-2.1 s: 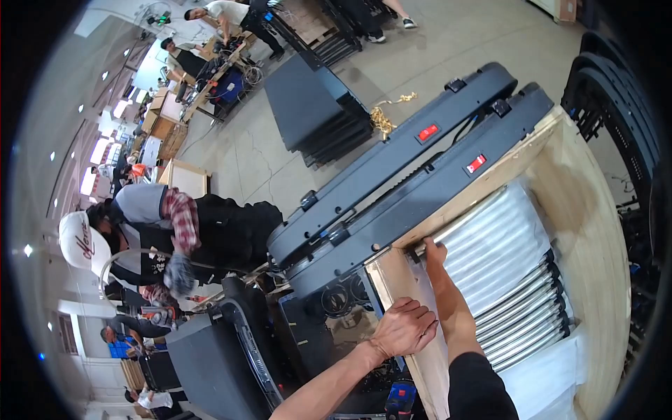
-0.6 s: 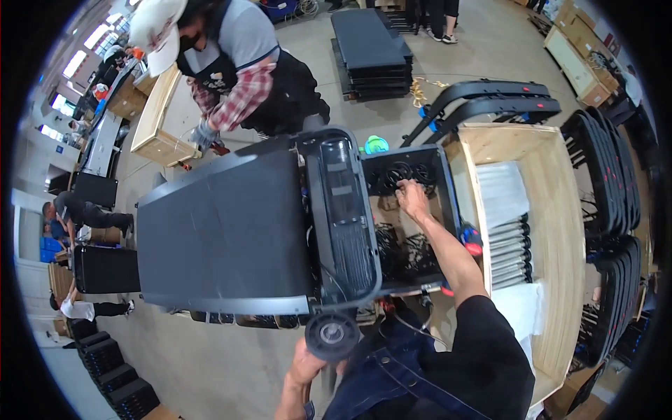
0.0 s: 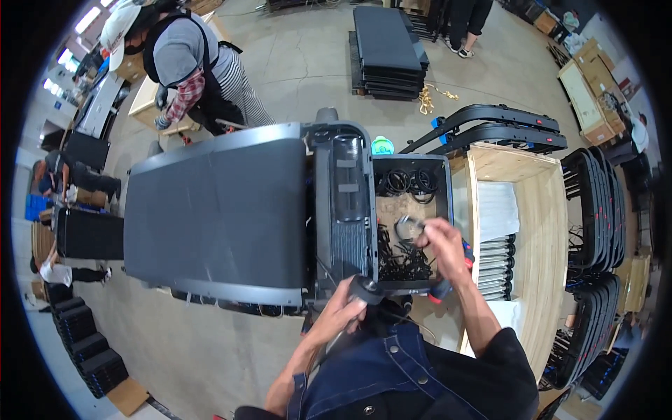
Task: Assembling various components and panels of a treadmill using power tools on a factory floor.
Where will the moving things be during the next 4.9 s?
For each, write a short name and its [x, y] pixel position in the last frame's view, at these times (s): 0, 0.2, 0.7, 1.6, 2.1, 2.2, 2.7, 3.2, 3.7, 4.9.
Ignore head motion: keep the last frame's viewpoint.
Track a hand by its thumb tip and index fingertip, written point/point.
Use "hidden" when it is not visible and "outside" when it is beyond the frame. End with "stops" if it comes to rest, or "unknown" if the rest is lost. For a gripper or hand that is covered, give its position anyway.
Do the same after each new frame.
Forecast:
steel roller with black pulley: [352, 310] [371, 318] [334, 352] [272, 119] [273, 120] [267, 130] [291, 300] [299, 308] [323, 293] hidden
small black drive belt loop: [410, 228] [389, 290] [353, 322] [354, 97] [282, 98] [266, 114] hidden hidden hidden hidden
left hand: [365, 301]/[363, 280] [378, 316]/[373, 287] [353, 334]/[346, 304] [294, 136]/[288, 133] [261, 138]/[255, 127] [255, 164]/[248, 152] [301, 309]/[295, 305] [308, 316]/[305, 316] [328, 299]/[323, 302] [312, 299]/[308, 291]
right hand: [428, 228]/[422, 227] [408, 289]/[402, 285] [364, 335]/[376, 330] [339, 95]/[350, 108] [272, 101]/[290, 107] [258, 116]/[280, 119] [276, 120]/[289, 125] [310, 117]/[331, 125] [330, 112]/[337, 122] [403, 248]/[403, 246]

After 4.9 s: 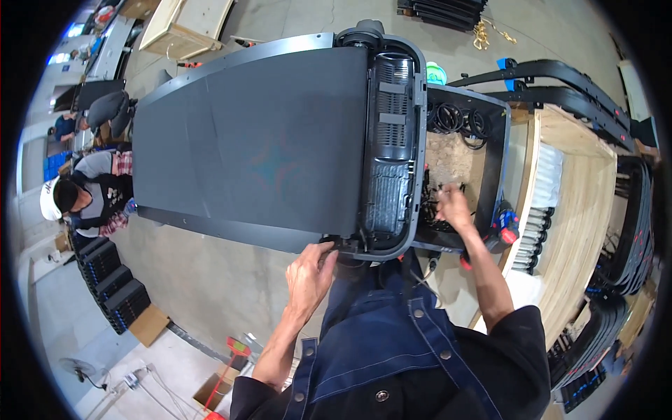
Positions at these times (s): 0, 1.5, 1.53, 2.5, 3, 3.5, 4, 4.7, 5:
blue and red cordless drill with long bit: [504, 226] [504, 226] [504, 226] [448, 294] [458, 281] [464, 271] [463, 260] [507, 244] [499, 233]
left hand: [336, 251]/[332, 242] [343, 239]/[344, 233] [343, 240]/[344, 234] [345, 240]/[344, 234] [341, 238]/[342, 231] [338, 241]/[351, 231] [329, 195]/[326, 166] [272, 203]/[263, 184] [274, 211]/[262, 193]
right hand: [444, 196]/[445, 194] [370, 256]/[371, 249] [374, 255]/[375, 249] [427, 305]/[437, 287] [438, 295]/[439, 284] [445, 287]/[448, 274] [448, 282]/[447, 271] [487, 243]/[500, 237] [477, 251]/[492, 244]

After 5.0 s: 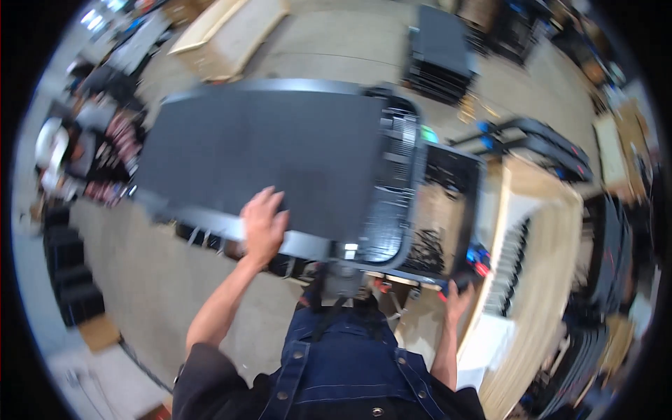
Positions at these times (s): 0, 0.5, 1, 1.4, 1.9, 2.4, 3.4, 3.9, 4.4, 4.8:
black treadmill deck: [278, 168] [278, 168] [278, 168] [278, 168] [278, 168] [278, 168] [269, 155] [268, 149] [263, 151] [261, 147]
left hand: [284, 215]/[278, 196] [257, 214]/[256, 195] [199, 185]/[196, 171] [203, 189]/[201, 173] [200, 190]/[198, 177] [199, 188]/[197, 175] [199, 189]/[196, 176] [198, 223]/[193, 195] [193, 208]/[194, 194] [193, 210]/[194, 196]
right hand: [454, 282]/[468, 277] [317, 286]/[321, 277] [300, 232]/[304, 229] [300, 233]/[302, 229] [305, 227]/[306, 222] [308, 220]/[305, 215] [292, 223]/[287, 217] [303, 223]/[297, 212] stops

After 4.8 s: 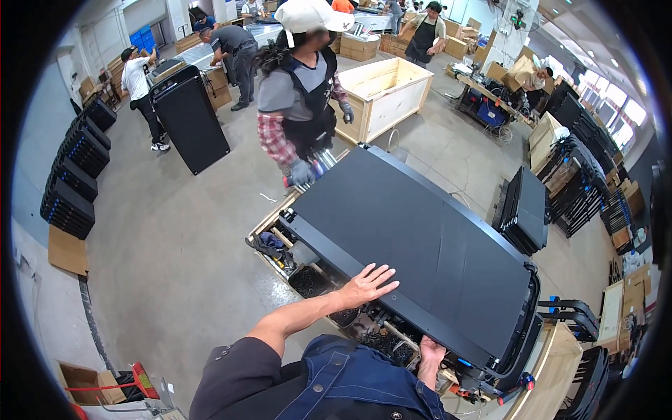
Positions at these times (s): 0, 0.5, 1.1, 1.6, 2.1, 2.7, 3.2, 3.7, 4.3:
black treadmill deck: [415, 252] [429, 273] [473, 236] [447, 291] [440, 282] stops
blue and red cordless drill with short bit: [423, 378] [423, 378] [423, 378] [423, 378] [423, 376] [424, 374] [423, 382] [441, 394] [468, 386]
left hand: [377, 290]/[396, 282] [386, 291]/[412, 285] [511, 154]/[498, 137] [458, 204]/[440, 200] [416, 243]/[421, 229] [386, 341]/[388, 338] [391, 363]/[390, 361] [390, 363]/[394, 358] [434, 357]/[436, 354]
right hand: [444, 335]/[442, 327] [478, 356]/[480, 356] [457, 301]/[458, 288] [443, 352]/[441, 341] [439, 344]/[438, 342] [407, 386]/[426, 383] [411, 393]/[427, 386] [431, 407]/[433, 401] [455, 400]/[456, 389]

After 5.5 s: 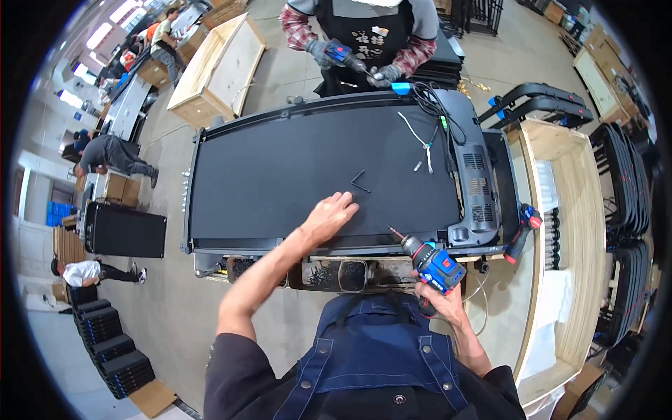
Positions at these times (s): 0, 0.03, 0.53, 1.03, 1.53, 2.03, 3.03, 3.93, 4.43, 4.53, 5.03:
blue and red cordless drill with short bit: [436, 267] [438, 268] [456, 276] [458, 270] [444, 247] [437, 245] [442, 261] [432, 284] [428, 288] [430, 290] [447, 274]
black L-shaped bracket: hidden hidden [371, 234] [403, 238] [406, 234] [404, 235] stops
left hand: [346, 214]/[354, 206] [347, 213]/[354, 206] [381, 238]/[373, 237] [398, 233]/[397, 230] [400, 231]/[398, 226] [401, 229]/[399, 226] [363, 284]/[362, 279] [363, 274]/[365, 272] [364, 272]/[371, 270] [367, 272]/[374, 271] [393, 255]/[406, 258]
right hand: [420, 285]/[419, 271] [421, 286]/[421, 272] [435, 292]/[440, 273] [446, 292]/[446, 275] [451, 267]/[455, 259] [449, 258]/[447, 247] [449, 278]/[445, 257] [424, 309]/[420, 297] [416, 313]/[414, 292] [417, 314]/[416, 293] [433, 299]/[433, 283]

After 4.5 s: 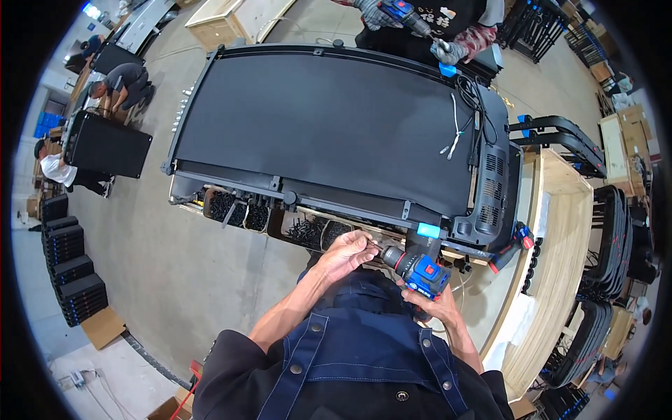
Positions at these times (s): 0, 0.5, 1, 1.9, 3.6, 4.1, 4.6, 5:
black treadmill deck: [341, 136] [341, 136] [341, 136] [341, 136] [334, 141] [255, 168] [165, 187] [165, 217]
blue and red cordless drill with short bit: [421, 273] [444, 262] [445, 231] [427, 272] [382, 235] hidden hidden hidden
left hand: [362, 237]/[369, 238] [394, 227]/[405, 234] [412, 227]/[419, 236] [308, 208]/[301, 197] [307, 210]/[290, 193] [187, 182]/[171, 172] [55, 267]/[59, 260] [57, 253]/[65, 253]
right hand: [404, 295]/[408, 272] [425, 283]/[428, 266] [446, 256]/[449, 243] [413, 290]/[419, 266] [351, 183]/[339, 175] unknown

